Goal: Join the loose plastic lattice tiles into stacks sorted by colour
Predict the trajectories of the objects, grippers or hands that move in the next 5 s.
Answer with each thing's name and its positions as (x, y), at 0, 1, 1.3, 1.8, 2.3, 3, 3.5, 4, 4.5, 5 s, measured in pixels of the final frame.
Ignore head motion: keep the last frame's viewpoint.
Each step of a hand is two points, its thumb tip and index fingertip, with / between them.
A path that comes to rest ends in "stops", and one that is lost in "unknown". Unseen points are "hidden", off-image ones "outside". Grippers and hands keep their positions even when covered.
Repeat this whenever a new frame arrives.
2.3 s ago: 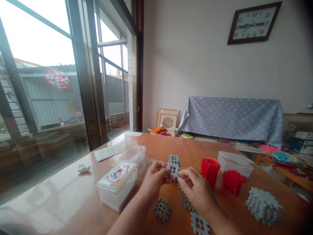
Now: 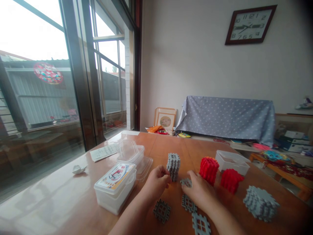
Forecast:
grey lattice tile: (186, 183) (174, 171) (174, 163) (175, 154) (174, 155) (174, 155) (174, 155) hidden hidden hidden
grey lattice tile: (189, 203) (189, 203) (189, 203) (189, 203) (189, 203) (186, 186) (187, 179) (174, 171) (175, 166) (175, 152)
left hand: (169, 179)/(169, 176) (170, 171)/(168, 174) (166, 164)/(164, 170) (165, 165)/(163, 169) (167, 171)/(165, 171) (180, 181)/(176, 179) (178, 188)/(182, 185) (172, 169)/(168, 170) (168, 164)/(167, 168) (162, 162)/(160, 166)
right hand: (186, 184)/(187, 176) (182, 178)/(181, 180) (184, 169)/(183, 170) (182, 158)/(181, 159) (185, 172)/(187, 175) (184, 193)/(181, 184) (181, 179)/(183, 175) (183, 177)/(182, 175) (184, 173)/(182, 173) (181, 157)/(181, 157)

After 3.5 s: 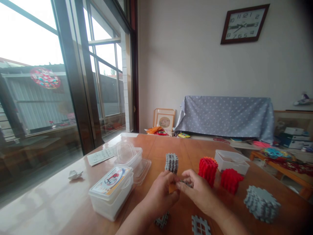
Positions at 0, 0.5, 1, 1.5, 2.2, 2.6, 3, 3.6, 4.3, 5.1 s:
grey lattice tile: (185, 182) (171, 174) (172, 169) (172, 154) (171, 155) (171, 155) (171, 155) (171, 155) hidden hidden
grey lattice tile: (201, 227) (201, 227) (201, 227) (201, 227) (201, 227) (196, 215) (194, 210) (191, 186) (175, 175) (175, 180)
left hand: (176, 192)/(180, 188) (169, 172)/(165, 173) (165, 167)/(164, 171) (159, 165)/(157, 168) (161, 167)/(159, 170) (169, 173)/(167, 176) (176, 188)/(176, 187) (184, 188)/(181, 189) (172, 178)/(169, 172) (170, 180)/(171, 176)
right hand: (178, 181)/(180, 178) (181, 180)/(180, 177) (182, 175)/(179, 175) (179, 159)/(179, 159) (186, 189)/(186, 187) (200, 223)/(195, 213) (196, 222)/(194, 205) (196, 183)/(191, 183) (191, 185)/(188, 179) (186, 187)/(184, 190)

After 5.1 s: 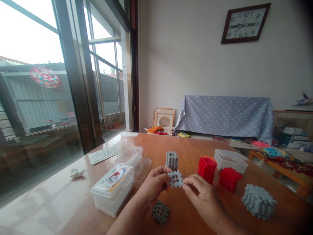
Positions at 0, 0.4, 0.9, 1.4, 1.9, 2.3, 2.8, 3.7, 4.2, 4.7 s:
grey lattice tile: (175, 179) (176, 156) (171, 155) stops
grey lattice tile: (160, 212) (160, 212) (160, 212) (160, 212) (160, 212) (172, 184) (174, 176) stops
left hand: (171, 178)/(171, 174) (164, 169)/(163, 168) (162, 169)/(161, 168) (163, 170)/(162, 168) (161, 170)/(160, 167) (166, 172)/(165, 170) (171, 176)/(168, 173) (170, 175)/(173, 173) (169, 171)/(173, 171) (168, 173)/(171, 174)
right hand: (185, 185)/(184, 188) (184, 161)/(184, 162) (180, 157)/(179, 157) (181, 160)/(178, 159) (162, 228)/(158, 203) (175, 194)/(172, 174) (177, 183)/(179, 170) (182, 180)/(180, 180) (181, 181)/(179, 180) (183, 180)/(182, 181)

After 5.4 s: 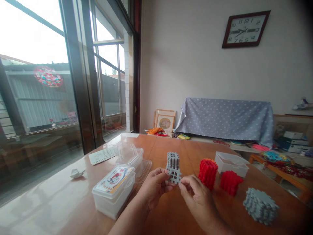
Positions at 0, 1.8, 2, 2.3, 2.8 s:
grey lattice tile: (174, 175) (172, 154) stops
right hand: (182, 185)/(181, 187) (178, 158)/(178, 161) (178, 158)/(179, 161) (184, 169)/(186, 176) (187, 209)/(196, 224)

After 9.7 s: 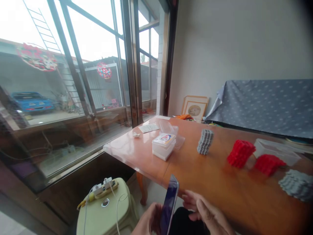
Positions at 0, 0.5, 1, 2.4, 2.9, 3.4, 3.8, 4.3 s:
smartphone with charging cable: (169, 206) (214, 190) (228, 182) (211, 167) (211, 165) (210, 163) (205, 157) (205, 159)
left hand: outside/(172, 213) (221, 217)/(204, 194) (211, 171)/(241, 197) (201, 160)/(227, 175) (202, 160)/(227, 174) (201, 157)/(218, 168) (196, 152)/(208, 159) (198, 154)/(209, 159)
right hand: (203, 197)/(186, 191) (236, 182)/(218, 180) (248, 171)/(232, 175) (228, 166)/(217, 164) (231, 166)/(218, 165) (223, 146)/(213, 147) (215, 142)/(209, 142) (216, 144)/(210, 144)

